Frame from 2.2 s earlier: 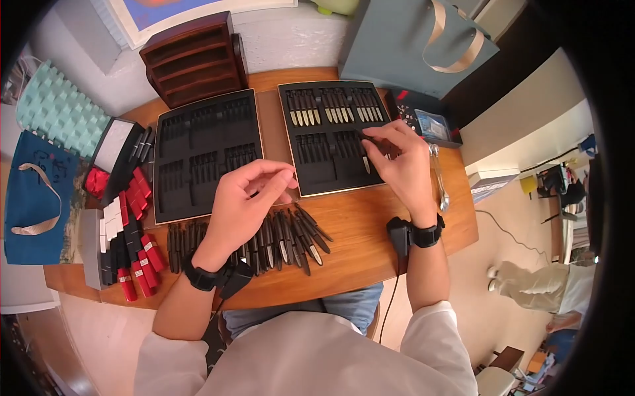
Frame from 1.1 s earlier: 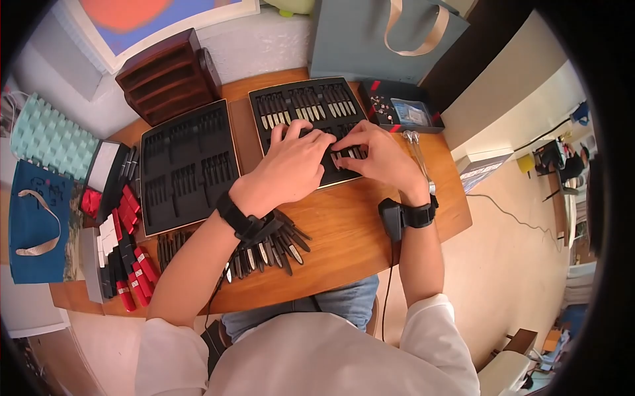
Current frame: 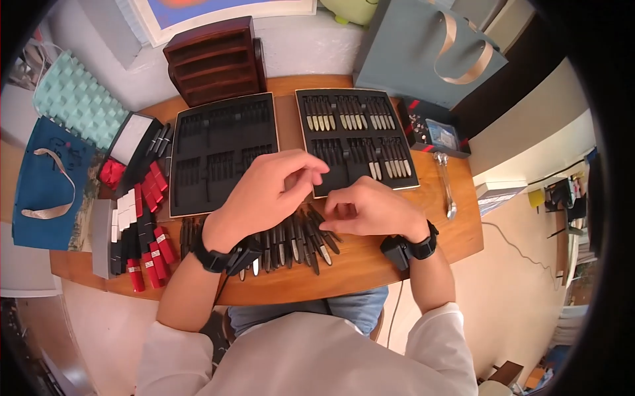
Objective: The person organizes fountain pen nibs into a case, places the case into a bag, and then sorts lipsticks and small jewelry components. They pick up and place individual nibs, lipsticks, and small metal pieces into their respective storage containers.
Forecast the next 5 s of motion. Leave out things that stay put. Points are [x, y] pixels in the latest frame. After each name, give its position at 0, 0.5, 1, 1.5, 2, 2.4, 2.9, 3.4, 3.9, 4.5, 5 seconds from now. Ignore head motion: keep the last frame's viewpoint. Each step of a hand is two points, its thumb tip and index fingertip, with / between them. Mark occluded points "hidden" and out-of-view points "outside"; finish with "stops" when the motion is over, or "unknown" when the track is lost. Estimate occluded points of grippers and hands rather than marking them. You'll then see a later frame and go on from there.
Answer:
dark pen nib with silver tip: [324, 224] [330, 208] [327, 175] [337, 190] [345, 189] [344, 191] [378, 146] [367, 160] [367, 154] [368, 164] [366, 161]
left hand: [308, 176]/[323, 169] [303, 195]/[312, 186] [298, 182]/[304, 168] [309, 192]/[316, 178] [319, 210]/[325, 194] [320, 208]/[325, 195] [314, 199]/[321, 194] [321, 192]/[325, 185] [348, 164]/[361, 149] [345, 161]/[357, 150] [320, 177]/[328, 172]
right hand: [330, 227]/[342, 219] [331, 217]/[336, 206] [340, 184]/[339, 171] [334, 198]/[334, 184] [352, 194]/[344, 181] [353, 196]/[343, 183] [382, 138]/[382, 128] [366, 153]/[370, 154] [369, 161]/[368, 153] [372, 172]/[370, 163] [334, 220]/[335, 211]

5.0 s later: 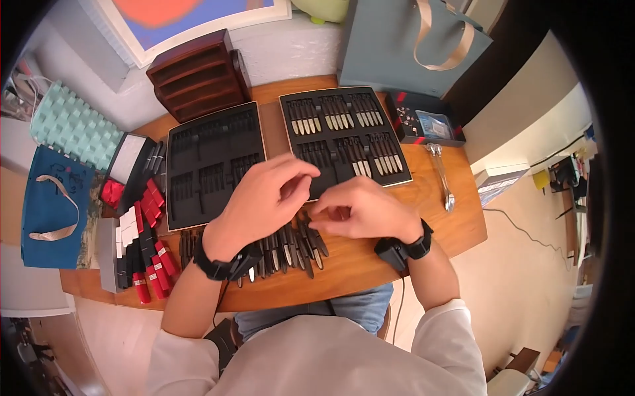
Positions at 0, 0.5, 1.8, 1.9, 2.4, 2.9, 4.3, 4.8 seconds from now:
dark pen nib with silver tip: [317, 238] [324, 218] [305, 185] [306, 185] [312, 200] [320, 210] [349, 164] hidden
left hand: [304, 182]/[311, 175] [286, 201]/[291, 189] [259, 187]/[274, 180] [259, 187]/[274, 180] [275, 190]/[285, 192] [286, 195]/[296, 202] [325, 193]/[326, 181] [353, 175]/[350, 161]
right hand: [322, 223]/[323, 214] [317, 225]/[315, 214] [330, 192]/[323, 179] [330, 192]/[323, 179] [333, 178]/[328, 183] [320, 193]/[322, 201] [351, 156]/[350, 149] [357, 161]/[352, 153]

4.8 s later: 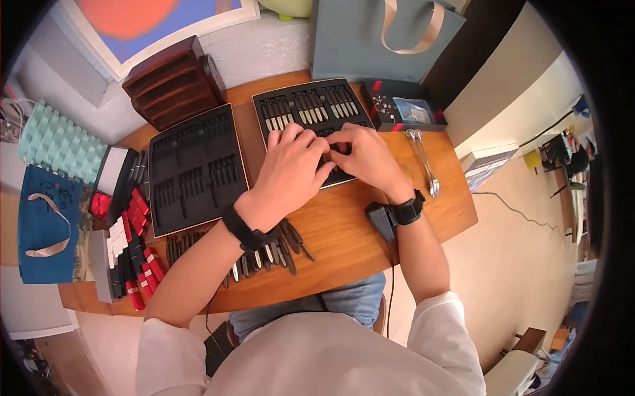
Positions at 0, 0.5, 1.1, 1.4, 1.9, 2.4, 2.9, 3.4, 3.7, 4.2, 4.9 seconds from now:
dark pen nib with silver tip: [302, 245] [302, 245] [304, 238] [290, 211] [283, 183] [282, 182] [281, 182] [292, 195] [334, 138] [329, 147] [322, 158]
left hand: [328, 168]/[324, 154] [322, 164]/[316, 148] [240, 186]/[239, 184] [270, 215]/[271, 201] [247, 194]/[251, 183] [242, 196]/[249, 182] [243, 195]/[249, 183] [255, 200]/[257, 198] [253, 194]/[255, 195] [294, 185]/[302, 144] [303, 165]/[320, 140]
right hand: [332, 153]/[326, 145] [331, 153]/[327, 145] [301, 243]/[314, 231] [295, 225]/[299, 212] [301, 189]/[290, 176] [302, 189]/[290, 174] [302, 189]/[290, 174] [308, 193]/[298, 184] [330, 144]/[328, 137] [324, 165]/[324, 156] [330, 166]/[327, 160]

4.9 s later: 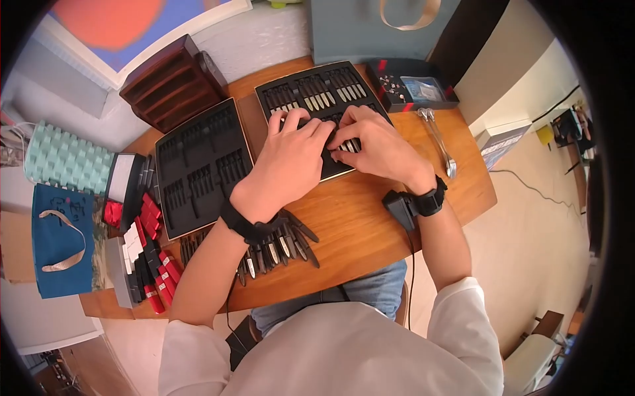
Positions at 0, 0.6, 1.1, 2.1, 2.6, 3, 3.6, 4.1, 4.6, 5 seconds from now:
dark pen nib with silver tip: [304, 229] [307, 215] [291, 166] [298, 181] [318, 144] [314, 151] [312, 150] [302, 150] [296, 154] [296, 154]
left hand: [313, 154]/[329, 126] [274, 196]/[281, 188] [261, 178]/[268, 168] [263, 179]/[277, 176] [278, 172]/[277, 161] [295, 160]/[308, 129] [286, 163]/[304, 134] [282, 164]/[298, 140] [253, 181]/[260, 175] [250, 179]/[258, 174]
right hand: [341, 152]/[337, 146] [311, 221]/[314, 210] [312, 169]/[301, 158] [309, 183]/[295, 171] [317, 146]/[317, 136] [320, 161]/[320, 146] [327, 165]/[324, 160] [316, 166]/[314, 159] [292, 237]/[278, 212] [298, 223]/[283, 208]

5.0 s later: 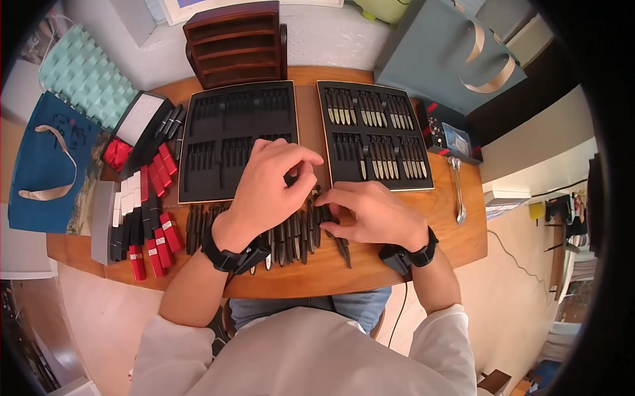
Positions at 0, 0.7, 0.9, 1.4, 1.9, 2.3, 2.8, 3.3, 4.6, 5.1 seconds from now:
dark pen nib with silver tip: [325, 214] [351, 161] [351, 156] [347, 155] [348, 155] [376, 162] [365, 162] [361, 163] hidden hidden
dark pen nib with silver tip: hidden [375, 206] [375, 206] [375, 206] [375, 206] [375, 206] [375, 206] [375, 206] [353, 193] [342, 165]
dark pen nib with silver tip: [343, 247] [361, 219] stops
left hand: [306, 168]/[316, 166] [319, 168]/[327, 156] [311, 152]/[320, 144] [298, 142]/[319, 146] [298, 144]/[318, 146] [306, 148]/[315, 150] [316, 158]/[323, 161] [333, 177]/[359, 148] [328, 196]/[340, 181] [311, 171]/[319, 157]
right hand: [333, 225]/[323, 206] [365, 171]/[363, 155] [366, 170]/[363, 154] [372, 166]/[364, 150] [368, 171]/[363, 151] [366, 167]/[360, 156] [369, 158]/[370, 152] [362, 173]/[365, 165] [363, 201]/[358, 186] [361, 176]/[358, 159]

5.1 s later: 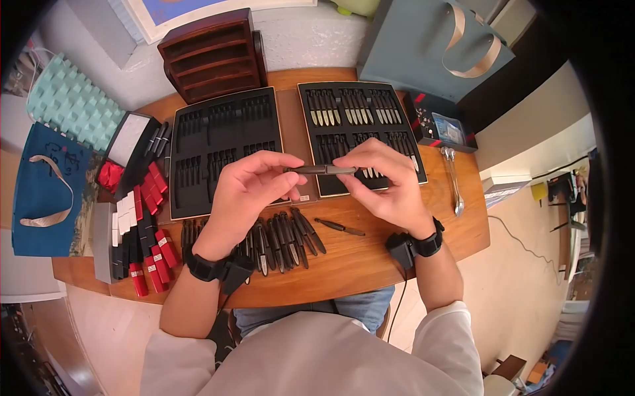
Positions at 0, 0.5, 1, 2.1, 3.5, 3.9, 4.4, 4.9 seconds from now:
dark pen nib with silver tip: [323, 170] [329, 173] [321, 173] [340, 166] [337, 164] [338, 163] [336, 163] hidden
dark pen nib with silver tip: [341, 228] [341, 228] [341, 228] [341, 228] [341, 228] [341, 228] [335, 228] [331, 186]
left hand: [292, 179]/[299, 164] [277, 169]/[301, 168] [285, 162]/[297, 175] [310, 187]/[335, 153] [315, 189]/[336, 158] [313, 191]/[335, 158] [262, 160]/[276, 149] [304, 188]/[314, 179]
right hand: [345, 179]/[338, 162] [364, 165]/[343, 166] [339, 185]/[330, 172] [351, 177]/[346, 167] [344, 176]/[349, 163] [345, 177]/[345, 162] [347, 235]/[351, 219] [339, 200]/[334, 184]

